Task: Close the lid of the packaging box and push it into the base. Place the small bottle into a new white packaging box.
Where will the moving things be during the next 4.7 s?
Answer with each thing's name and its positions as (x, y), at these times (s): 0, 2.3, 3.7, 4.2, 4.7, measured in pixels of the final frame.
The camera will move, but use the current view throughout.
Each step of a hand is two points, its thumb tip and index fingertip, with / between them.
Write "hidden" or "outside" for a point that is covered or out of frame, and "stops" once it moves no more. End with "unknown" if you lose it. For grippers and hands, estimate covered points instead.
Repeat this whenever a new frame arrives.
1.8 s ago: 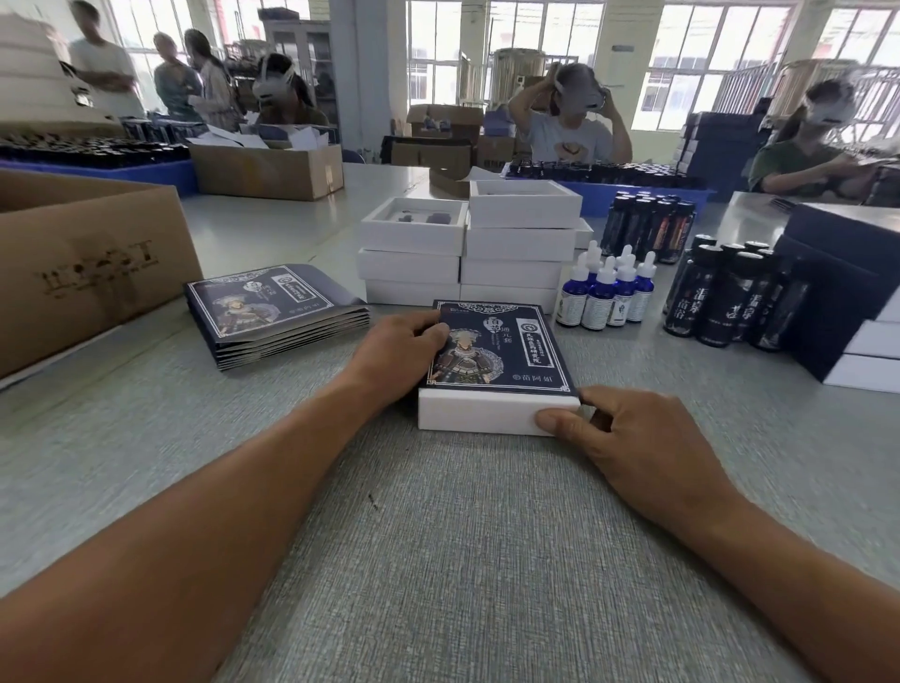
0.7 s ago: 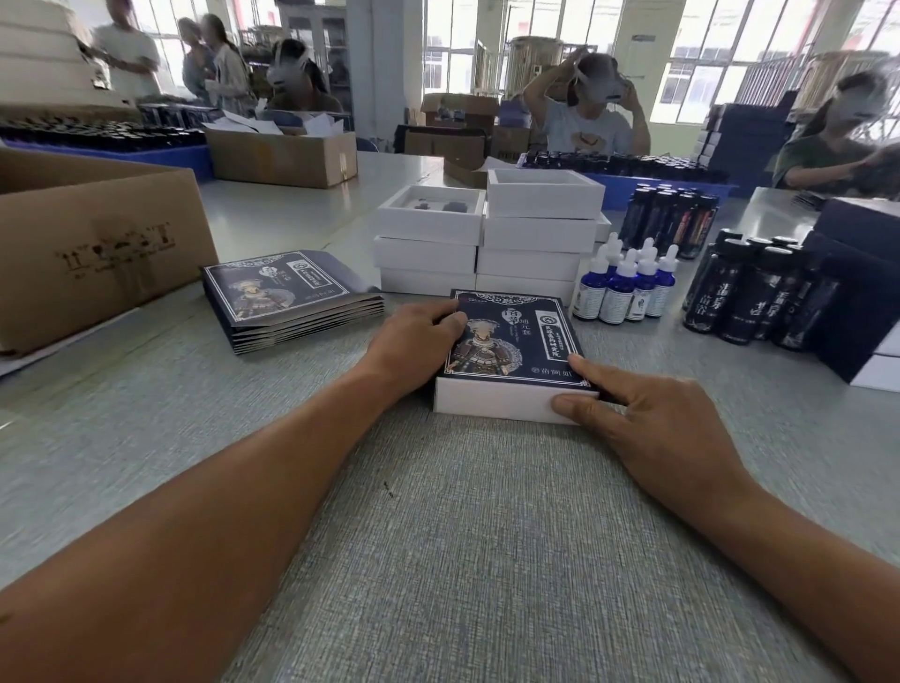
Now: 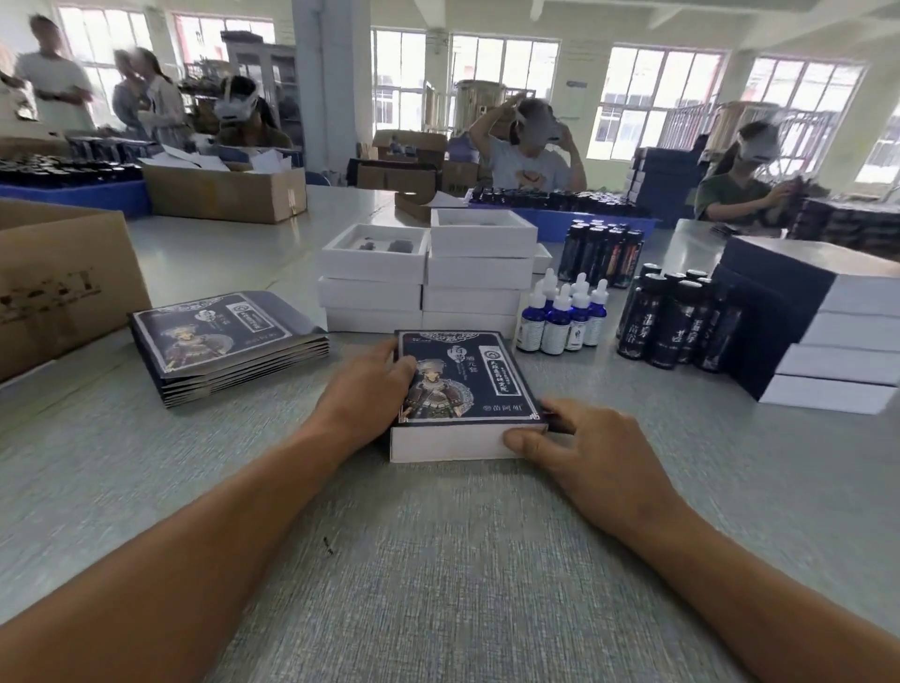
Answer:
navy printed box with white inner tray: (463, 391) (840, 241) stops
white box tray with two slots: (482, 231) (482, 231) (489, 227) (526, 292) (501, 413)
left hand: (410, 355)/(423, 360) (487, 404)/(488, 400) (486, 243)/(458, 212) (523, 356)/(510, 338) (453, 341)/(461, 334)
right hand: (503, 432)/(511, 399) outside (586, 383)/(597, 398) stops

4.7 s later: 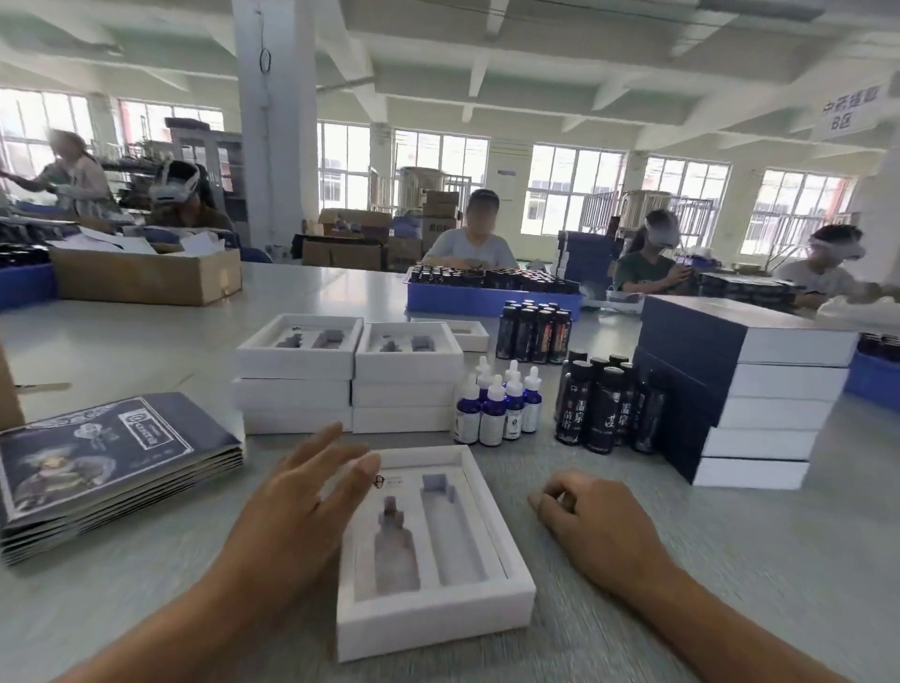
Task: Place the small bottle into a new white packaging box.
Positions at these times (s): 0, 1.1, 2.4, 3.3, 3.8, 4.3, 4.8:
white box tray with two slots: (429, 542) (423, 546) (431, 553) (449, 571) (443, 572) (445, 571) (452, 569)
small blue dropper bottle: (530, 404) (545, 418) (559, 544) (445, 556) (437, 575) stops
left hand: (371, 464)/(385, 447) (365, 490)/(377, 467) (362, 486)/(376, 467) (390, 505)/(383, 463) (386, 510)/(386, 462) (389, 507)/(385, 463) (392, 505)/(386, 462)
right hand: (528, 489)/(536, 503) (561, 389)/(558, 391) (570, 587)/(574, 534) (435, 607)/(443, 537) (439, 625)/(437, 565) (444, 610)/(432, 573) (446, 654)/(424, 582)

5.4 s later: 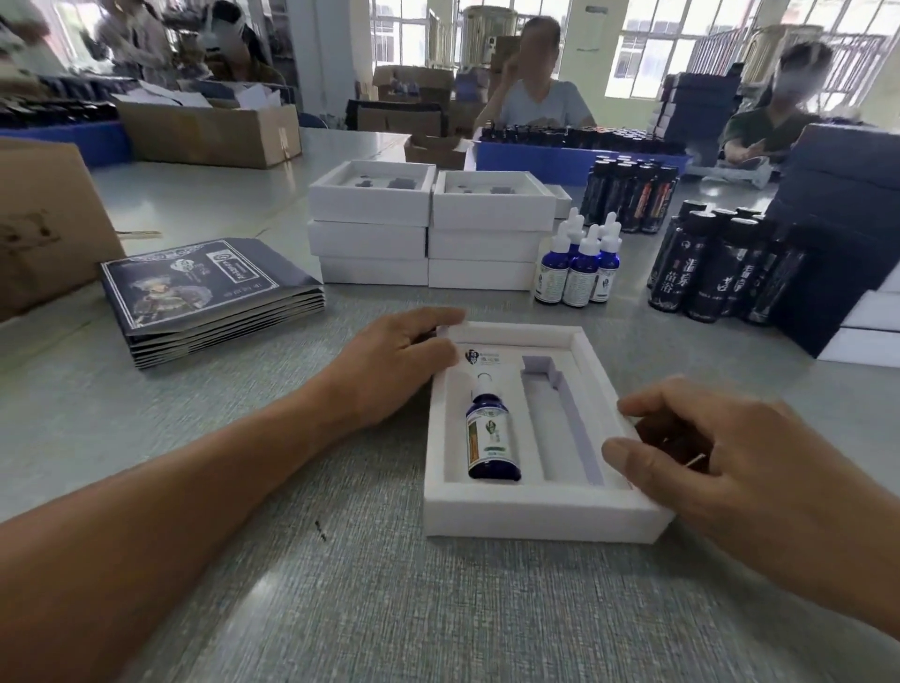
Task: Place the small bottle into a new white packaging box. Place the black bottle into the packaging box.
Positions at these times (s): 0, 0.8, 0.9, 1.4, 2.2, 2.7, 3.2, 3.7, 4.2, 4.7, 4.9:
white box tray with two slots: (532, 430) (508, 443) (499, 444) (474, 457) (477, 449) (481, 452) (506, 442) (517, 440) (508, 436) (513, 435) (526, 433)
tall black bottle: (773, 283) (773, 283) (773, 283) (773, 283) (773, 283) (772, 274) (753, 383) (761, 400) (754, 398) (731, 393) (730, 362)
left hand: (454, 349)/(471, 307) (450, 332)/(457, 309) (433, 346)/(436, 315) (381, 383)/(384, 356) (392, 379)/(394, 351) (394, 378)/(396, 349) (446, 347)/(446, 315) (458, 334)/(469, 307) (459, 329)/(461, 306) (466, 327)/(475, 310) (466, 335)/(474, 314)
right hand: (630, 458)/(611, 414) (701, 352)/(703, 366) (712, 340)/(714, 351) (729, 323)/(735, 313) (767, 308)/(781, 303) (766, 247)/(815, 221) (766, 339)/(739, 315) (731, 412)/(754, 368) (765, 407)/(765, 366) (714, 450)/(726, 363) (740, 390)/(738, 323)

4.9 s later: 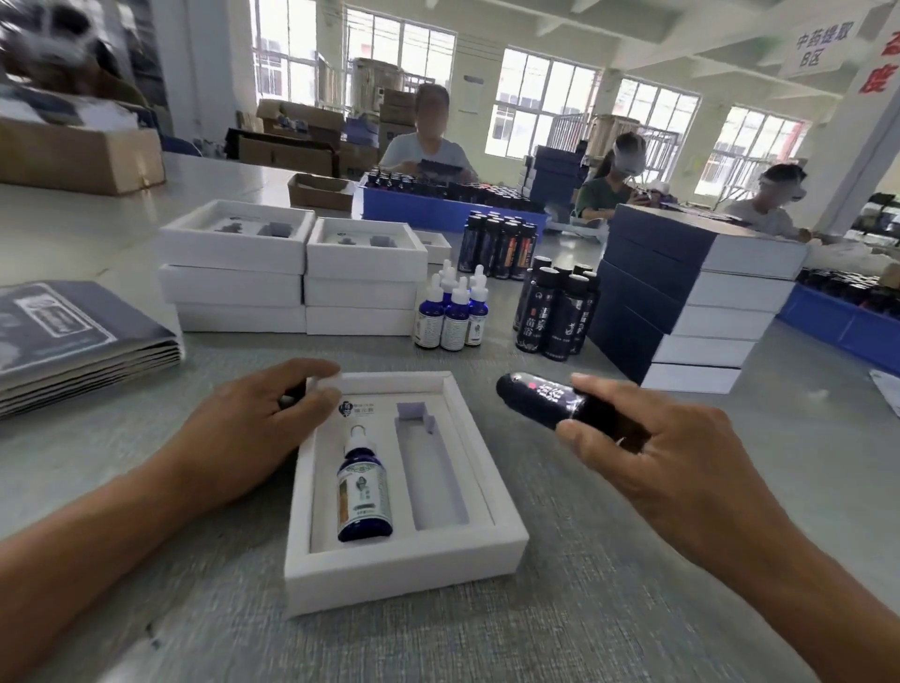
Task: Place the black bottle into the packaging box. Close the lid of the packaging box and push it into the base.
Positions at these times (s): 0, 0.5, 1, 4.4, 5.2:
white box tray with two slots: (401, 482) (408, 476) (409, 478) hidden (484, 472)
tall black bottle: (560, 404) (415, 451) (410, 467) (583, 460) (583, 460)
navy printed box sleeve lid: (63, 327) (63, 327) (63, 327) hidden (299, 403)
right hand: (565, 429)/(567, 369) (417, 496)/(433, 439) (442, 498)/(425, 450) unknown

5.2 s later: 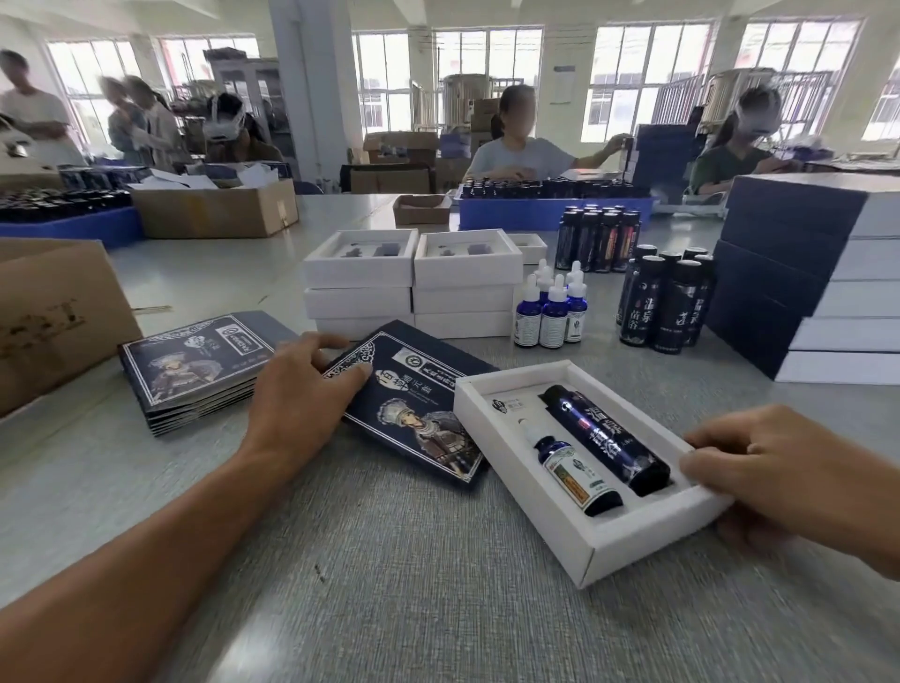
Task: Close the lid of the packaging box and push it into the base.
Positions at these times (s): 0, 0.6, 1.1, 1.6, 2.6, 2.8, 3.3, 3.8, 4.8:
white box tray with two slots: (588, 462) (588, 452) (685, 458) (645, 460) (656, 472) (640, 467) (631, 490) (644, 509) (502, 532)
navy printed box sleeve lid: (415, 399) (439, 402) (431, 405) (440, 379) (408, 385) (419, 391) (426, 399) (444, 408) (430, 382)
left hand: (372, 364)/(346, 338) (397, 402)/(393, 361) (355, 384)/(357, 358) (367, 334)/(361, 306) (335, 332)/(322, 314) (349, 341)/(338, 323) (353, 339)/(341, 320) (373, 352)/(372, 351) (387, 356)/(378, 344)
right hand: (689, 472)/(667, 488) (677, 461)/(667, 486) (804, 457)/(777, 460) (740, 449)/(723, 462) (736, 436)/(723, 452) (727, 436)/(714, 449) (702, 441)/(680, 443) (698, 446)/(676, 449) (617, 635)/(553, 459)

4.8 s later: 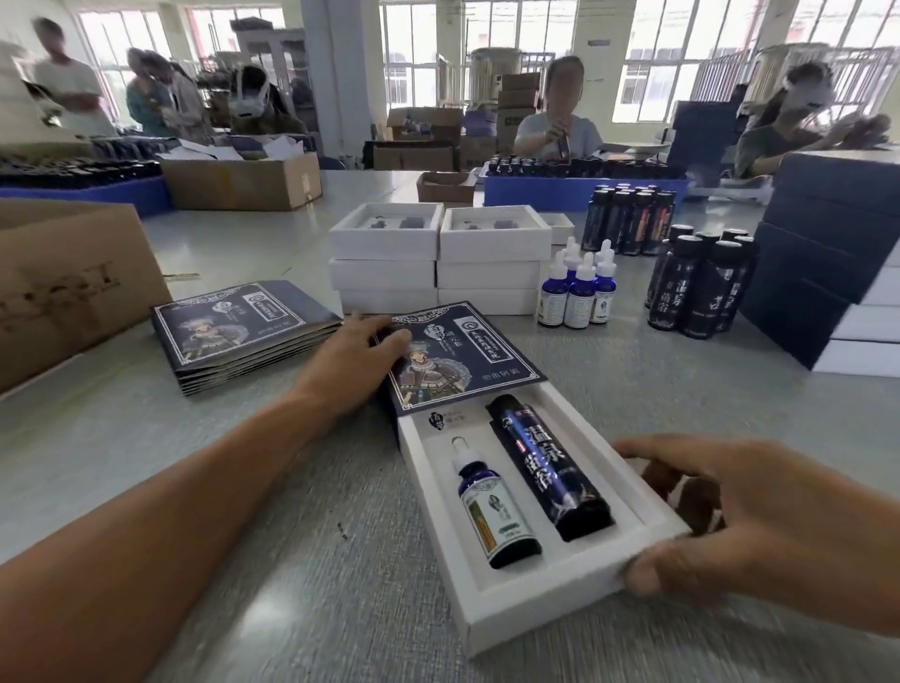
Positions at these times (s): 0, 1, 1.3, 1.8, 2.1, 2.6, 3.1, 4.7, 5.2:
white box tray with two slots: (527, 500) (507, 454) (509, 465) (508, 471) (510, 472) (511, 468) (508, 484) outside outside
navy printed box sleeve lid: (453, 356) (493, 372) (501, 380) (505, 387) (502, 385) (507, 388) (493, 399) outside outside
left hand: (411, 327)/(402, 316) (443, 340)/(440, 320) (454, 343)/(443, 324) (460, 347)/(455, 323) (460, 348)/(453, 318) (461, 351)/(452, 324) (454, 341)/(441, 320) unknown
right hand: (644, 605)/(581, 432) (543, 482)/(607, 487) (547, 522)/(557, 358) (553, 507)/(547, 397) (579, 501)/(560, 388) (575, 481)/(566, 399) (559, 486)/(572, 373) outside outside

